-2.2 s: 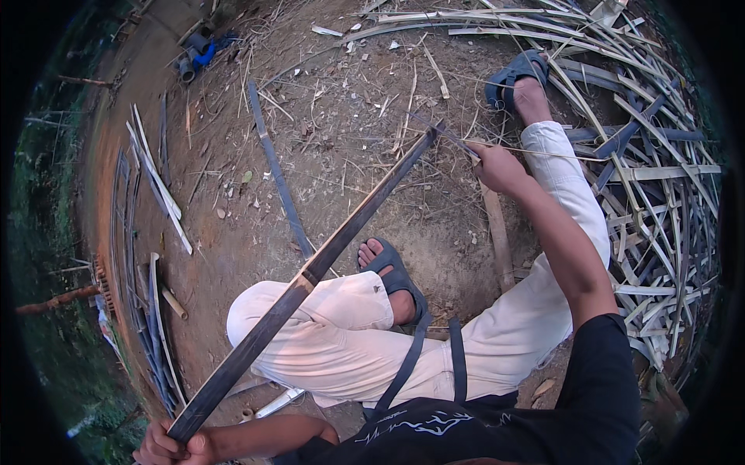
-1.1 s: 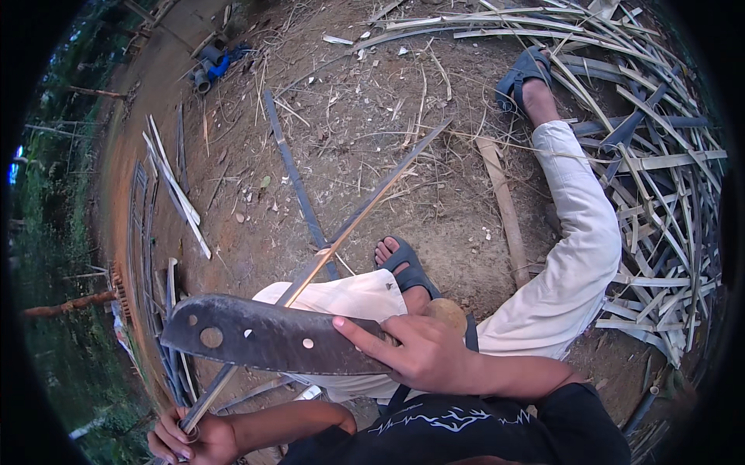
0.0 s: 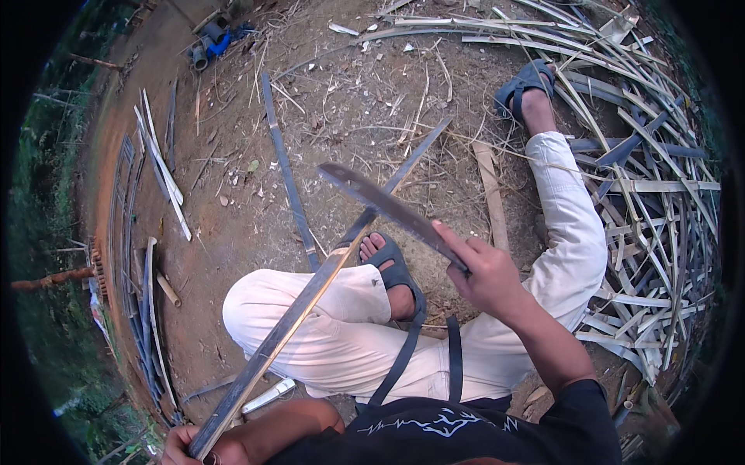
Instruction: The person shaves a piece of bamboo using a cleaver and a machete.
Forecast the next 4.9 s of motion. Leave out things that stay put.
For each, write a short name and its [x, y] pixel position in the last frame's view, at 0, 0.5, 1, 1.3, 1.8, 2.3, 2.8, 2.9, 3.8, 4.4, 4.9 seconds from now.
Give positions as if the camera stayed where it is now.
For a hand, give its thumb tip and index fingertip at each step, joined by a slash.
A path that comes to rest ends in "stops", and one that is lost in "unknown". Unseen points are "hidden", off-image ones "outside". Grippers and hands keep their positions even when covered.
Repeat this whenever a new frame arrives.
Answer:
long dark-skinned bamboo strip: [331, 265] [322, 250] [300, 240] [294, 237] [286, 227] [307, 231] [302, 234] [309, 221] [274, 196] [276, 213] [277, 219]
wooden-handled cleaver with holes in blade: [413, 223] [420, 187] [452, 148] [441, 149] [452, 142] [472, 153] [463, 143] [472, 141] [464, 150] [461, 152] [465, 160]
left hand: outside outside [126, 455]/[140, 435] [119, 448]/[128, 428] [104, 421]/[99, 391] [119, 436]/[137, 418] [120, 451]/[140, 432] [117, 445]/[140, 427] [95, 294]/[111, 293] [102, 299]/[114, 297] [99, 311]/[112, 315]
right hand: [443, 272]/[430, 231] [458, 218]/[443, 184] [478, 169]/[466, 147] [468, 179]/[456, 155] [467, 177]/[461, 151] [471, 185]/[466, 158] [480, 169]/[473, 154] [488, 167]/[486, 158] [464, 155]/[461, 166] [462, 156]/[460, 167] [459, 171]/[458, 183]

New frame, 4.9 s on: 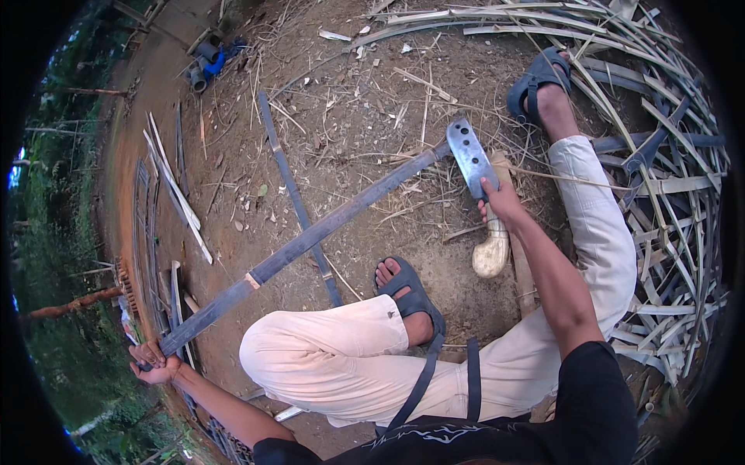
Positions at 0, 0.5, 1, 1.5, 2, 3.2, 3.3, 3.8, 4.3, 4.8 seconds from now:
long dark-skinned bamboo strip: [289, 252] [288, 267] [291, 268] [291, 268] [299, 271] [300, 269] [280, 279] [160, 353] [183, 117] [202, 191]
wooden-handled cleaver with holes in blade: [478, 174] [460, 195] [467, 186] [462, 198] [471, 196] [495, 200] [494, 205] [488, 308] stops
left hand: [130, 362]/[142, 364] [132, 371]/[143, 372] [138, 373]/[149, 374] [145, 363]/[156, 365] [153, 364]/[163, 365] [144, 385]/[155, 384] [127, 392]/[139, 390] unknown
right hand: [473, 185]/[473, 197] [472, 190]/[472, 202] [475, 189]/[474, 202] [475, 202]/[474, 212] [473, 202]/[474, 213] [495, 208]/[495, 215] [498, 217]/[502, 221] [404, 234]/[407, 178] [340, 295]/[362, 286] [281, 321]/[281, 318]

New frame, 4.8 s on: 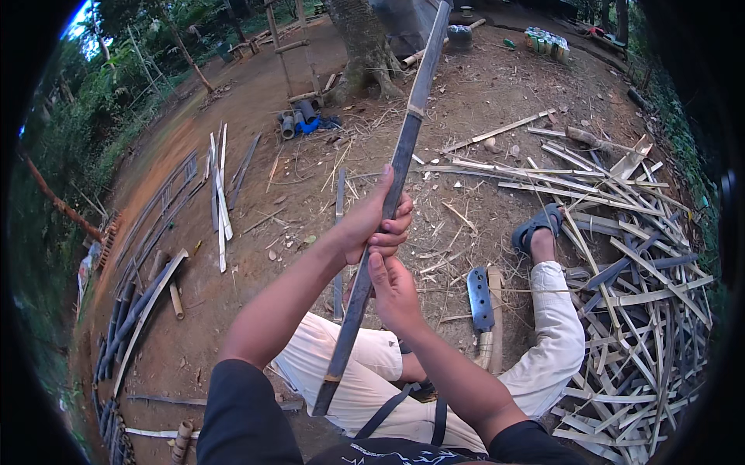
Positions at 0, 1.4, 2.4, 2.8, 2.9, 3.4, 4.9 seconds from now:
long dark-skinned bamboo strip: [398, 174] [409, 347] [406, 369] [408, 358] [408, 356] [408, 348] [414, 344]
wooden-handled cleaver with holes in blade: [482, 312] [417, 360] [439, 357] [466, 319] [472, 308] [448, 337] [465, 303]
left hand: [387, 168]/[403, 213] [398, 348]/[410, 359] [399, 371]/[405, 383] [395, 369]/[399, 381] [392, 365]/[396, 377] [389, 365]/[394, 378] [380, 376]/[385, 388]
right hand: [378, 258]/[363, 269] [450, 381]/[455, 357] [473, 348]/[477, 340] [486, 330]/[490, 323] [488, 324]/[493, 315] [481, 332]/[483, 327] [484, 319]/[487, 315]

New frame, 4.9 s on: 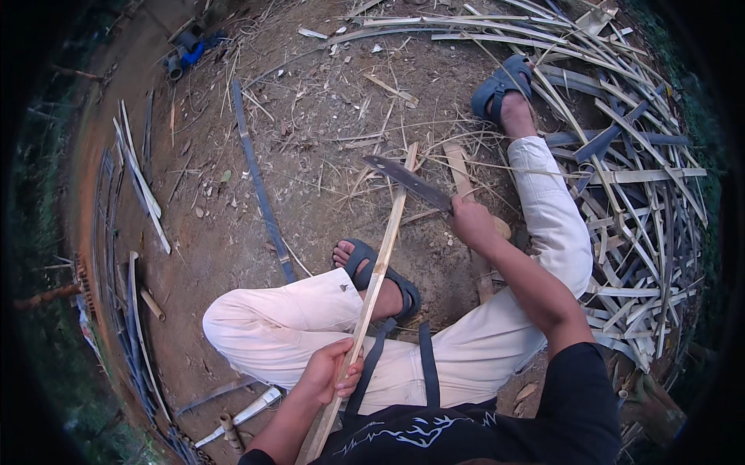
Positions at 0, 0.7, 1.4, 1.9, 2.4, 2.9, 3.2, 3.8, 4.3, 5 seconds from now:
long dark-skinned bamboo strip: [375, 285] [375, 291] [374, 287] [374, 296] [369, 316] [373, 313] [373, 305] [379, 299] [377, 289] [372, 293]
wooden-handled cleaver with holes in blade: [427, 193] [395, 308] [425, 192] [396, 273] [395, 291] [398, 290] [397, 278] [429, 205] [438, 165] [433, 177]
right hand: [456, 214]/[459, 208] [441, 288]/[443, 279] [459, 207]/[462, 199] [444, 264]/[445, 252] [442, 285]/[443, 274] [449, 282]/[449, 272] [449, 279]/[450, 270] [464, 221]/[466, 214] [463, 184]/[465, 179] [461, 199]/[463, 193]

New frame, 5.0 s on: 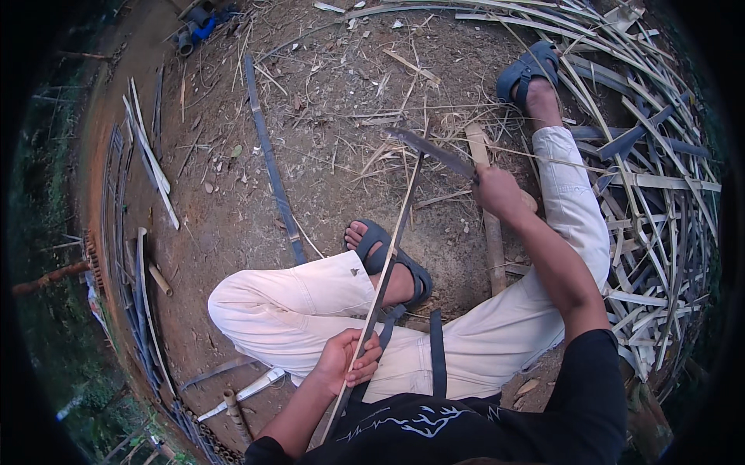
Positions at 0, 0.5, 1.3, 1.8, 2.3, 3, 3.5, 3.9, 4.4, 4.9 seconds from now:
long dark-skinned bamboo strip: [383, 280] [387, 281] [379, 288] [380, 279] [378, 280] [374, 276] [333, 278] [129, 298] [95, 383] [145, 402]
wooden-handled cleaver with holes in blade: [452, 160] [455, 156] [393, 267] [432, 217] [451, 170] [454, 145] [440, 162] [386, 268] [412, 379] [600, 287]
left hand: [363, 331]/[362, 348] [372, 329]/[371, 349] [354, 321]/[377, 345] [352, 318]/[366, 344] [352, 318]/[362, 344] [349, 321]/[357, 345] [312, 304]/[345, 328] [99, 287]/[139, 283] unknown
right hand: [479, 185]/[482, 180] [483, 183]/[484, 176] [440, 270]/[444, 260] [466, 240]/[469, 229] [471, 204]/[478, 196] [475, 170]/[480, 163] [445, 219]/[447, 217] [361, 337]/[379, 330] [392, 425]/[402, 386] [503, 330]/[530, 294]

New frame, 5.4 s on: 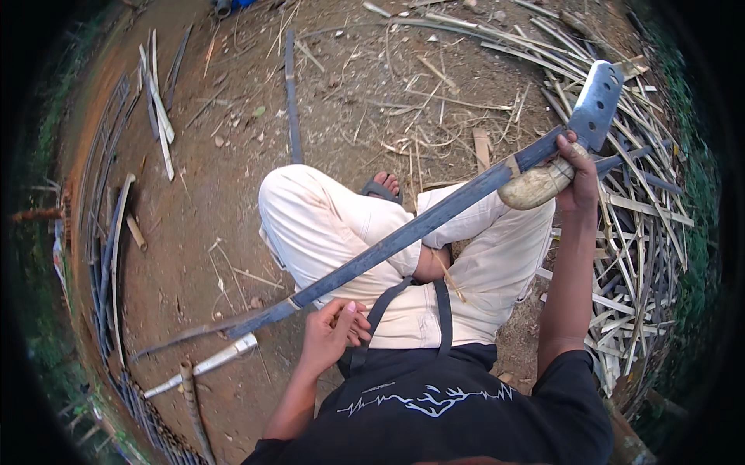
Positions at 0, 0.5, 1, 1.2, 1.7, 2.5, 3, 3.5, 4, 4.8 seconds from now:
long dark-skinned bamboo strip: [396, 242] [387, 244] [334, 244] [244, 237] [272, 203] [288, 194] [364, 206] [397, 216] [404, 215] [411, 207]
wooden-handled cleaver with holes in blade: [589, 126] [559, 102] [608, 71] [636, 72] [458, 169] [468, 59] [390, 195] [420, 193] [423, 197] [443, 181]
left hand: [343, 297]/[351, 296] [311, 326]/[298, 326] [270, 329]/[260, 324] [263, 316]/[258, 335] [300, 277]/[296, 299] [302, 282]/[309, 297] [354, 270]/[372, 269] [385, 272]/[386, 271] [387, 279]/[386, 280] [364, 317]/[362, 318]
right hand: [564, 139]/[571, 136] [543, 113]/[542, 115] [598, 102]/[594, 103] [618, 92]/[615, 90] [445, 214]/[454, 210] [461, 120]/[470, 112] [451, 240]/[465, 217] [469, 223]/[473, 215] [476, 214]/[478, 205] [494, 185]/[497, 181]

